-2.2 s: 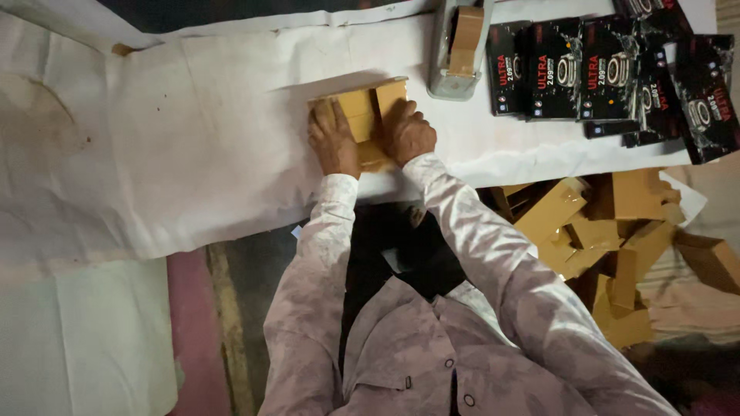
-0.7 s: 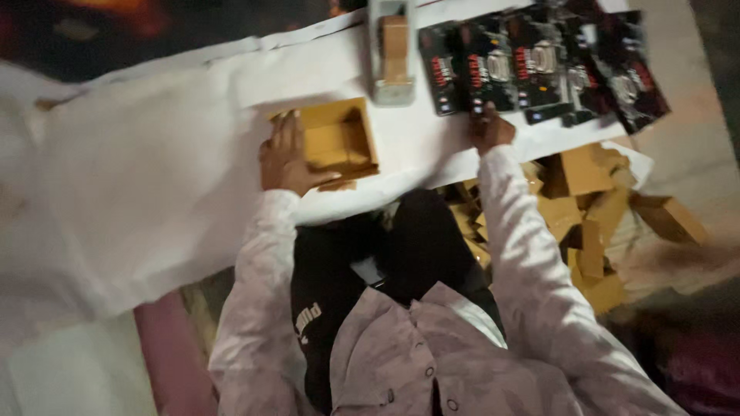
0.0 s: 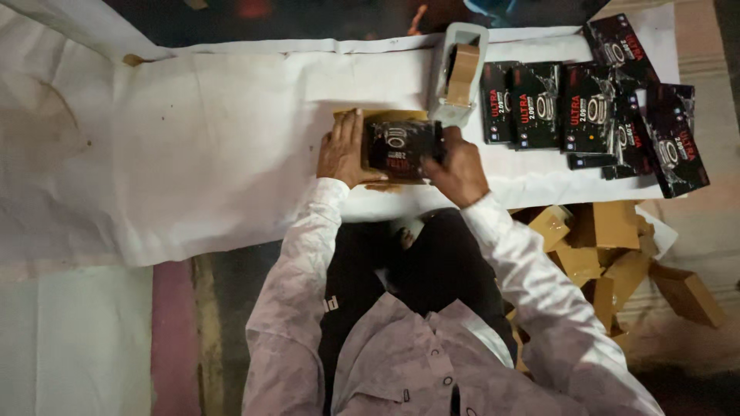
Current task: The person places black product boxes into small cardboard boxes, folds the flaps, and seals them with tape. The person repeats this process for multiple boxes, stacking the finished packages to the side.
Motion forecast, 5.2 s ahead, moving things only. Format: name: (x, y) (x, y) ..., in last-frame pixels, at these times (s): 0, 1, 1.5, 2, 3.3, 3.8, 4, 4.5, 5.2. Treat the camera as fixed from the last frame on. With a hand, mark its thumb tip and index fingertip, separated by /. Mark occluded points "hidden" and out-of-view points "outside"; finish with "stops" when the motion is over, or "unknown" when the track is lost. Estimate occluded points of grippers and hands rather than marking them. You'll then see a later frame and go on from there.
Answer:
small brown cardboard box: (384, 146) (381, 145) (376, 151) (375, 143) (367, 140) (394, 127) (387, 130) stops
black ULTRA smartwatch box: (404, 148) (389, 139) (378, 142) (381, 139) hidden hidden hidden hidden hidden
strip of brown tape: hidden hidden hidden hidden hidden (475, 81) (465, 86) (471, 82) (447, 134)
left hand: (385, 180)/(356, 107) (382, 170)/(374, 133) (385, 155)/(366, 122) (377, 126)/(356, 138) (400, 175)/(389, 117) (428, 166)/(434, 104) (425, 165)/(441, 107) (421, 167)/(444, 107) (418, 168)/(439, 109)
right hand: (428, 159)/(442, 144) (422, 157)/(430, 153) (390, 199)/(400, 149) (395, 172)/(412, 161) (415, 138)/(425, 145) (473, 81)/(480, 91) (460, 92)/(472, 99) (466, 97)/(468, 106) (451, 129)/(455, 130)

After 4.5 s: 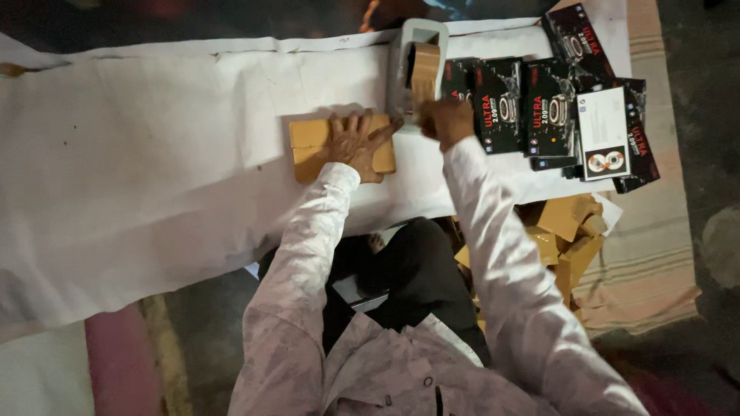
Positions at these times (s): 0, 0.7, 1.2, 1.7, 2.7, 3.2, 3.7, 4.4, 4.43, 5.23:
small brown cardboard box: (342, 147) (342, 148) (334, 159) (334, 163) (330, 162) (335, 161) (336, 161) (341, 168) (344, 167) (362, 191)
strip of brown tape: (422, 95) (402, 144) (375, 155) (332, 158) (330, 156) (337, 152) (334, 155) hidden hidden hidden
left hand: (380, 182)/(398, 122) (377, 183)/(393, 124) (375, 191)/(338, 109) (341, 201)/(280, 139) (307, 143)/(295, 132) (299, 134)/(295, 136) (299, 135)/(294, 135) (321, 195)/(314, 199) (325, 197)/(318, 200) (369, 160)/(363, 135)
right hand: (419, 110)/(421, 118) (406, 140)/(409, 140) (392, 165)/(393, 122) (343, 155)/(343, 110) (346, 156)/(356, 121) (300, 209)/(296, 156) (321, 206)/(344, 139) (322, 155)/(343, 121) (321, 153)/(341, 118) (358, 230)/(363, 201)

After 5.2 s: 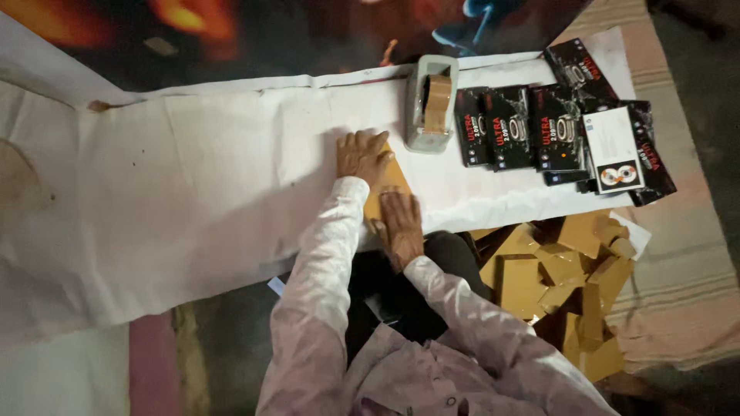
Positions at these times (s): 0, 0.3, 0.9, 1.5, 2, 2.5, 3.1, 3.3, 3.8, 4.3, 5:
small brown cardboard box: (380, 185) (366, 188) (368, 185) (378, 183) (365, 172) (364, 177) (361, 166) (369, 203) (353, 170) (365, 168) (356, 177)
left hand: (387, 158)/(381, 135) (345, 166)/(329, 169) (350, 168)/(342, 166) (352, 167)/(346, 167) (334, 178)/(327, 184) (343, 170)/(335, 170) (306, 159)/(317, 152) (331, 200)/(331, 187) (321, 171)/(307, 156) (319, 164)/(308, 153) (330, 201)/(317, 206)
right hand: (377, 219)/(382, 193) (377, 177)/(393, 148) (374, 170)/(387, 160) (402, 154)/(409, 148) (365, 156)/(389, 134) (371, 141)/(400, 131) (413, 150)/(408, 148) (406, 189)/(405, 169) (385, 163)/(394, 138) (316, 156)/(323, 150) (376, 152)/(399, 137)

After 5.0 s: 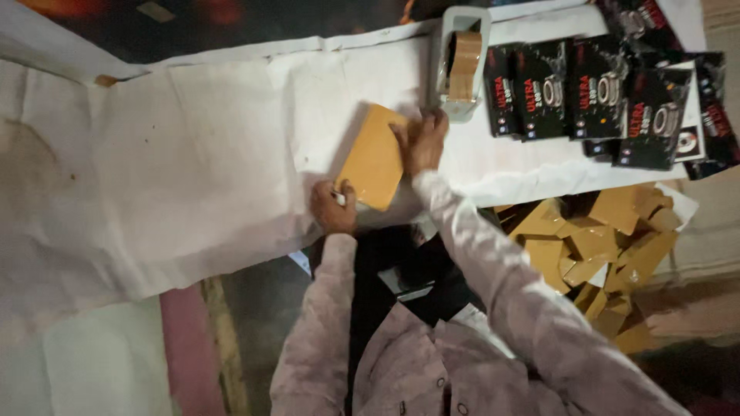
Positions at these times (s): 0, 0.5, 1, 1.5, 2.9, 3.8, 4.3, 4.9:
small brown cardboard box: (375, 156) (387, 152) (403, 156) (380, 154) (387, 148) (423, 203) (682, 302) hidden
left hand: (347, 182)/(334, 187) (368, 155)/(344, 146) (384, 117)/(378, 98) (337, 140)/(332, 136) (350, 135)/(341, 131) (378, 161)/(383, 156) (373, 184)/(369, 179) (344, 214)/(339, 209)
right hand: (396, 128)/(423, 111) (383, 130)/(393, 115) (428, 162)/(440, 154) (401, 157)/(433, 129) (425, 143)/(436, 125) (456, 220)/(476, 191) (663, 316)/(672, 317) (533, 179)/(531, 176)

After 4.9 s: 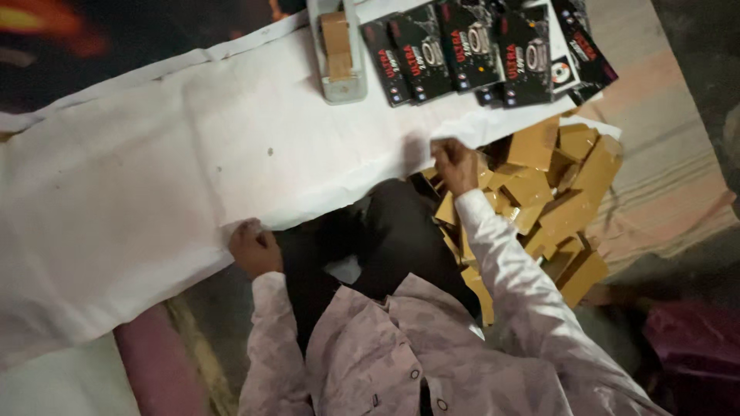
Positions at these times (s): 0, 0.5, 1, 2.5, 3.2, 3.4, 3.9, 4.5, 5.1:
black ULTRA smartwatch box with orange dot: (468, 43) (461, 26) (467, 38) (309, 145) (306, 140) (302, 139) (133, 208) (230, 199) (195, 115)
small brown cardboard box: hidden hidden hidden (453, 180) (431, 160) (348, 179) (303, 210) (320, 224) (298, 160)
left hand: (266, 229)/(260, 224) (266, 223)/(260, 222) (264, 226)/(260, 226) (269, 230)/(264, 229) (323, 182)/(276, 160) (314, 163)/(272, 139) (187, 225)/(127, 219) (260, 224)/(215, 208) (244, 177)/(182, 133)
right hand: (439, 150)/(438, 147) (431, 82)/(470, 37) (459, 83)/(500, 37) (423, 200)/(435, 200) (484, 193)/(493, 194) (410, 206)/(403, 198) (329, 146)/(314, 133) (358, 248)/(338, 174) (324, 121)/(330, 114)

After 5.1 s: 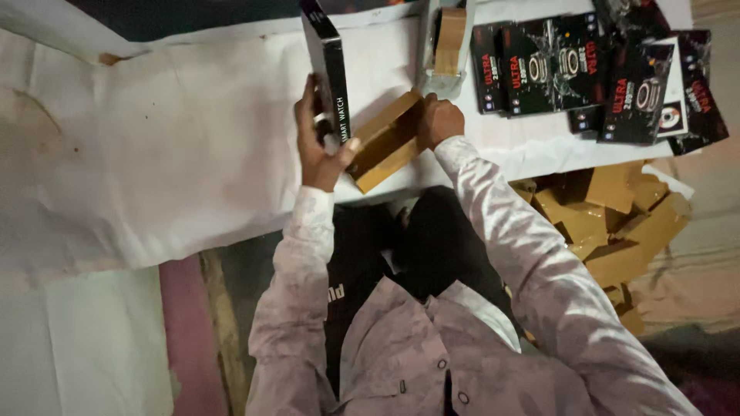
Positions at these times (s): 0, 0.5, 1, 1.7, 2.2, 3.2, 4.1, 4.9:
black ULTRA smartwatch box with orange dot: (327, 72) (385, 92) (412, 120) (382, 120) (380, 116) (366, 136) hidden hidden
small brown cardboard box: (386, 141) (392, 134) (367, 129) (372, 116) (378, 111) (364, 130) (369, 129) (381, 125)
left hand: (357, 142)/(315, 86) (387, 150)/(360, 85) (394, 169)/(392, 111) (372, 145)/(374, 103) (372, 144)/(363, 123) (347, 170)/(337, 159) (375, 154)/(358, 107) (429, 158)/(437, 86)
right hand: (425, 108)/(432, 103) (429, 109)/(434, 96) (419, 122)/(423, 113) (434, 119)/(428, 94) (426, 119)/(428, 108) (400, 93)/(394, 62) (398, 137)/(405, 110) (457, 68)/(462, 69)

